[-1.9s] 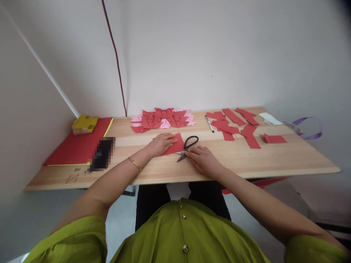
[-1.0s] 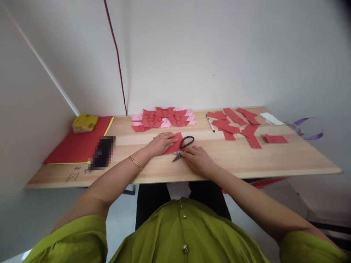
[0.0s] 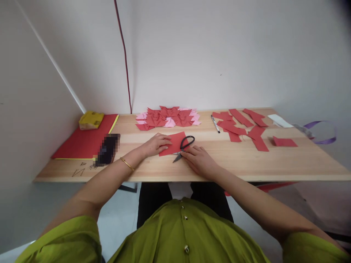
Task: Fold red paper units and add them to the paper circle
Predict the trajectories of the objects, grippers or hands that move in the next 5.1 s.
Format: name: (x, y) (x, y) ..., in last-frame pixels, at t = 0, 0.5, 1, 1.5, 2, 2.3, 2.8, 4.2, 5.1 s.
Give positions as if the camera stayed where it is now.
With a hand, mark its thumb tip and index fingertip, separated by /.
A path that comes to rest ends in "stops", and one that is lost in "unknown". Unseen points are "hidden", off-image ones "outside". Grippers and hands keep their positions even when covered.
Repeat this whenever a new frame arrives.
black-handled scissors: (183, 150) (179, 150) (177, 151) (175, 153) (170, 153) (181, 153) (246, 133) stops
red paper sheet: (173, 144) (173, 144) (173, 144) (173, 144) (173, 144) (173, 144) (173, 144) (174, 147) (178, 130)
left hand: (168, 147)/(172, 144) (168, 147)/(172, 144) (168, 147)/(172, 144) (168, 147)/(172, 144) (168, 147)/(172, 144) (167, 147)/(172, 144) (166, 148)/(173, 146) (174, 151)/(174, 138) (175, 127)/(176, 126)
right hand: (187, 159)/(181, 154) (183, 160)/(178, 155) (181, 161)/(175, 155) (177, 161)/(172, 156) (174, 162)/(169, 157) (187, 163)/(180, 157) (243, 136)/(242, 132) (233, 112)/(236, 110) (193, 120)/(192, 126)

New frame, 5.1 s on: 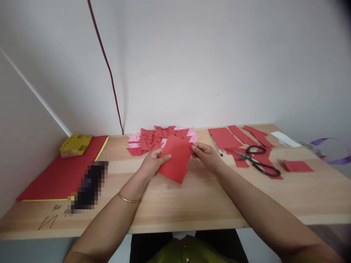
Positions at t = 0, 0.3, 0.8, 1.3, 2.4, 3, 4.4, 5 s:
red paper sheet: (175, 159) (179, 161) (184, 173) (188, 188) (164, 165) (173, 152) (166, 147) (166, 147)
left hand: (172, 157)/(173, 153) (176, 161)/(177, 162) (173, 155)/(172, 158) (181, 163)/(178, 168) (156, 147)/(152, 150) (143, 140)/(160, 141) (174, 153)/(172, 148) (174, 154)/(172, 149)
right hand: (192, 147)/(192, 152) (196, 145)/(197, 155) (189, 154)/(190, 160) (185, 166)/(186, 170) (194, 158)/(188, 144) (191, 157)/(184, 154) (184, 156)/(184, 153) (185, 156)/(184, 159)

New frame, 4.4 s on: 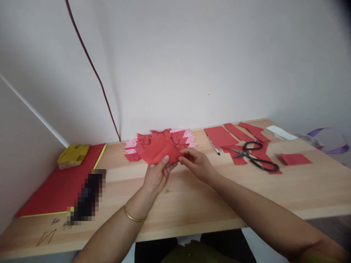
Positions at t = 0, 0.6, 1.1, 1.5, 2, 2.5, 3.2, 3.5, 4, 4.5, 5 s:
red paper sheet: (161, 150) (161, 151) (160, 153) (153, 151) (152, 150) (155, 148) (156, 148) (155, 149) stops
left hand: (169, 156)/(167, 151) (169, 157)/(167, 152) (173, 160)/(170, 155) (164, 154)/(161, 151) (165, 155)/(161, 151) (166, 155)/(164, 153) (170, 159)/(168, 160) (170, 158)/(168, 160) (169, 158)/(169, 157) (168, 157)/(167, 158) (166, 156)/(164, 157)
right hand: (180, 158)/(179, 155) (180, 158)/(179, 161) (179, 160)/(179, 163) (178, 161)/(178, 163) (180, 161)/(180, 164) (178, 166)/(180, 169) (179, 167)/(181, 169) (179, 166)/(181, 168) (179, 165)/(181, 166) (180, 165)/(180, 167) (183, 165)/(180, 165)

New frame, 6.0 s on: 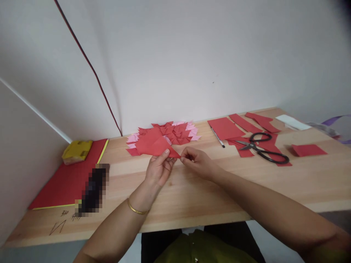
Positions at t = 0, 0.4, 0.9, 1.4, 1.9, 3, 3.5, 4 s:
red paper sheet: (154, 144) (158, 145) (157, 144) (158, 144) (166, 144) (173, 145) stops
left hand: (169, 150)/(167, 151) (173, 153)/(172, 154) (172, 152)/(171, 153) (173, 152)/(172, 155) (179, 155)/(178, 152) (173, 153)/(172, 149) (172, 152)/(172, 148) (168, 150)/(172, 153)
right hand: (183, 159)/(184, 162) (181, 158)/(182, 160) (181, 158)/(183, 161) (187, 157)/(181, 167) (179, 155)/(183, 156) (185, 151)/(186, 154) (186, 149)/(186, 153) (188, 146)/(190, 150)

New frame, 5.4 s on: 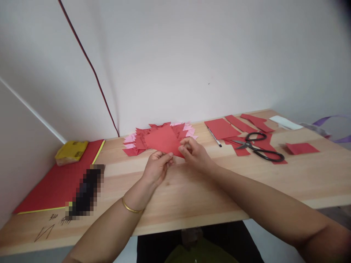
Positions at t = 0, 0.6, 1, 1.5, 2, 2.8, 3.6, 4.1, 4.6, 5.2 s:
red paper sheet: (164, 140) (159, 139) (149, 138) (159, 139) (167, 145) (172, 145) (177, 162) (177, 162) (177, 163) (176, 165)
left hand: (175, 154)/(170, 157) (171, 152)/(168, 155) (165, 147)/(161, 151) (171, 151)/(168, 154) (170, 150)/(169, 144) (173, 151)/(171, 155) (179, 169)/(182, 172) (180, 171)/(190, 170) (184, 178)/(186, 172) (169, 182)/(173, 178)
right hand: (180, 149)/(182, 150) (177, 153)/(181, 159) (179, 151)/(183, 157) (178, 153)/(182, 157) (180, 150)/(180, 152) (185, 145)/(187, 149) (185, 157)/(188, 157) (196, 168)/(195, 170) (199, 171)/(198, 172) (199, 171)/(198, 172)

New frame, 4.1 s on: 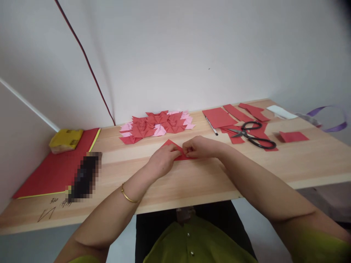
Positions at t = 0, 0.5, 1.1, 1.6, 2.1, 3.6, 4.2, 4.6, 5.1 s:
red paper sheet: (173, 150) (173, 150) (172, 153) (172, 153) (172, 148) (175, 150) (174, 150) (172, 142) (171, 136)
left hand: (176, 158)/(185, 157) (180, 164)/(182, 159) (165, 168)/(168, 165) (155, 169)/(160, 166) (181, 158)/(185, 159) (170, 160)/(180, 161) (164, 154)/(158, 151) (165, 149)/(160, 148) (167, 141)/(165, 140)
right hand: (191, 155)/(190, 157) (194, 158)/(193, 159) (194, 158)/(193, 159) (195, 158)/(193, 159) (194, 158)/(193, 158) (193, 161)/(197, 153) (193, 161)/(197, 154) (180, 146)/(183, 141) (178, 137)/(180, 138)

